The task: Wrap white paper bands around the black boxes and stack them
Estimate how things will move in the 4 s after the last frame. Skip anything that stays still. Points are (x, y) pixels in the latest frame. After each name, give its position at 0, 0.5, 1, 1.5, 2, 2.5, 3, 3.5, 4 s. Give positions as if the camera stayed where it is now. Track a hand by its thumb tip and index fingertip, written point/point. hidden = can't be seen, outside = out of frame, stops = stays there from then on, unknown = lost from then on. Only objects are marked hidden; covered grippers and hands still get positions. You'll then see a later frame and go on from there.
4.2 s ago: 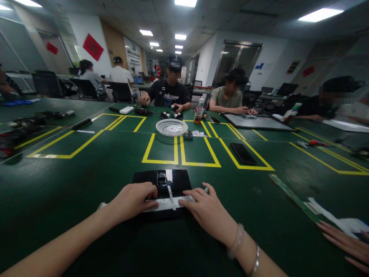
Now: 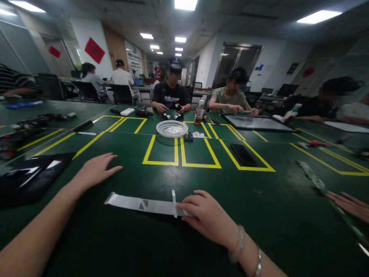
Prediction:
flat glossy black box: (32, 178) (57, 169) (75, 162) (168, 197) (170, 199) (168, 197) (168, 198) (167, 198) (141, 163)
white ribbon band with tape: (151, 205) (152, 206) (168, 190) (180, 181) (165, 195) (159, 207) (159, 208) (158, 208) (133, 176)
right hand: (186, 218)/(175, 207) (187, 218)/(176, 207) (194, 202)/(185, 190) (210, 200)/(206, 189) (195, 203)/(181, 196) (189, 216)/(182, 212) (189, 215)/(185, 214) (189, 212)/(183, 207) (192, 206)/(185, 203)

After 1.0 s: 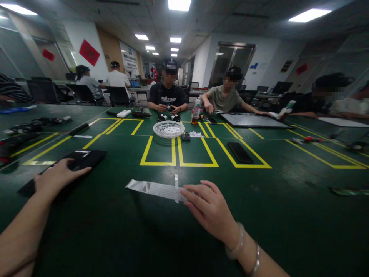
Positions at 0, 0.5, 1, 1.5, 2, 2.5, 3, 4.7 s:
flat glossy black box: (69, 166) (164, 197) (165, 199) (164, 198) (164, 198) (163, 198) (137, 165) (31, 174)
white ribbon band with tape: (164, 191) (175, 181) (162, 196) (156, 208) (156, 209) (155, 209) (130, 178) (64, 170)
left hand: (89, 171)/(83, 176) (158, 217)/(166, 190) (170, 236)/(177, 229) (158, 213)/(164, 208) (160, 214)/(164, 210) (163, 227)/(171, 189) (142, 181)/(139, 164) (77, 170)/(83, 170)
right hand: (190, 201)/(181, 190) (206, 198)/(200, 188) (192, 202)/(177, 195) (187, 215)/(179, 212) (186, 214)/(183, 214) (186, 212)/(180, 207) (189, 205)/(182, 203) (186, 213)/(182, 214)

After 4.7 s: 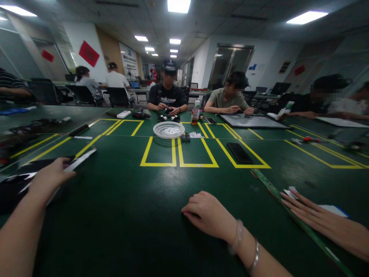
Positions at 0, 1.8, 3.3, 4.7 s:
flat glossy black box: (32, 175) hidden (162, 201) (163, 196)
white ribbon band with tape: (65, 171) (156, 202) (165, 190) (158, 203)
right hand: (187, 213)/(183, 215) (187, 210)/(178, 203) (193, 199)/(184, 194) (187, 205)/(180, 199)

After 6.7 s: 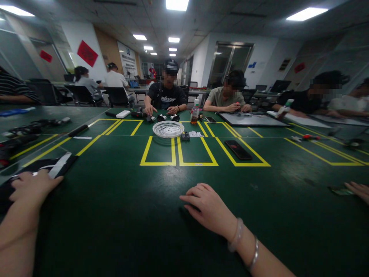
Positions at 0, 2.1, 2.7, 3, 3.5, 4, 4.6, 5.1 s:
flat glossy black box: (36, 172) (38, 173) (156, 180) (166, 193) (162, 191) stops
white ribbon band with tape: (50, 175) (150, 208) (196, 154) (182, 169) (163, 192) (158, 197) stops
left hand: (74, 175)/(71, 194) (72, 175)/(64, 192) (149, 199)/(155, 176) (159, 214)/(168, 189) (144, 190)/(144, 188) (128, 178)/(134, 175) (155, 199)/(166, 197) (156, 200)/(166, 197)
right hand: (188, 206)/(179, 200) (186, 211)/(174, 207) (214, 183)/(215, 170) (205, 189)/(201, 177) (190, 196)/(179, 191) (191, 202)/(178, 198) (188, 203)/(182, 200) (186, 206)/(181, 199)

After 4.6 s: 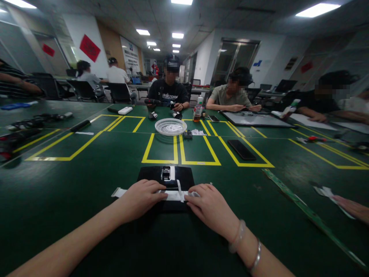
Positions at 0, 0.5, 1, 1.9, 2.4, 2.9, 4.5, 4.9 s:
flat glossy black box: (164, 189) (167, 189) (166, 189) (44, 163) (37, 168) (33, 175) hidden (66, 161)
white ribbon band with tape: (159, 195) (160, 195) (160, 195) (51, 167) (51, 173) (90, 160) (147, 218) (146, 220)
left hand: (157, 197)/(169, 195) (158, 198)/(168, 196) (164, 212)/(171, 184) (71, 164)/(46, 165) (71, 169)/(51, 184) (100, 164)/(105, 155) unknown
right hand: (190, 203)/(184, 199) (189, 205)/(183, 198) (194, 195)/(186, 186) (192, 200)/(184, 189) (192, 201)/(183, 191) (192, 202)/(182, 191) (184, 222)/(174, 216) (186, 222)/(174, 217)

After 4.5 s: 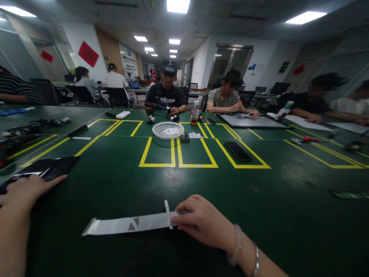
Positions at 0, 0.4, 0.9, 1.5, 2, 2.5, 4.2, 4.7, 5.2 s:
flat glossy black box: hidden (61, 167) (159, 192) (161, 195) (162, 196) (162, 195) (45, 171) stops
white ribbon band with tape: (143, 223) (142, 226) (141, 240) (156, 205) (156, 204) (155, 203) (52, 177) (57, 173) (62, 170)
right hand: (180, 226)/(170, 221) (182, 226)/(170, 222) (183, 234)/(173, 232) (187, 210)/(176, 204) (188, 209)/(179, 204) (186, 212)/(181, 207) (191, 203)/(180, 196) stops

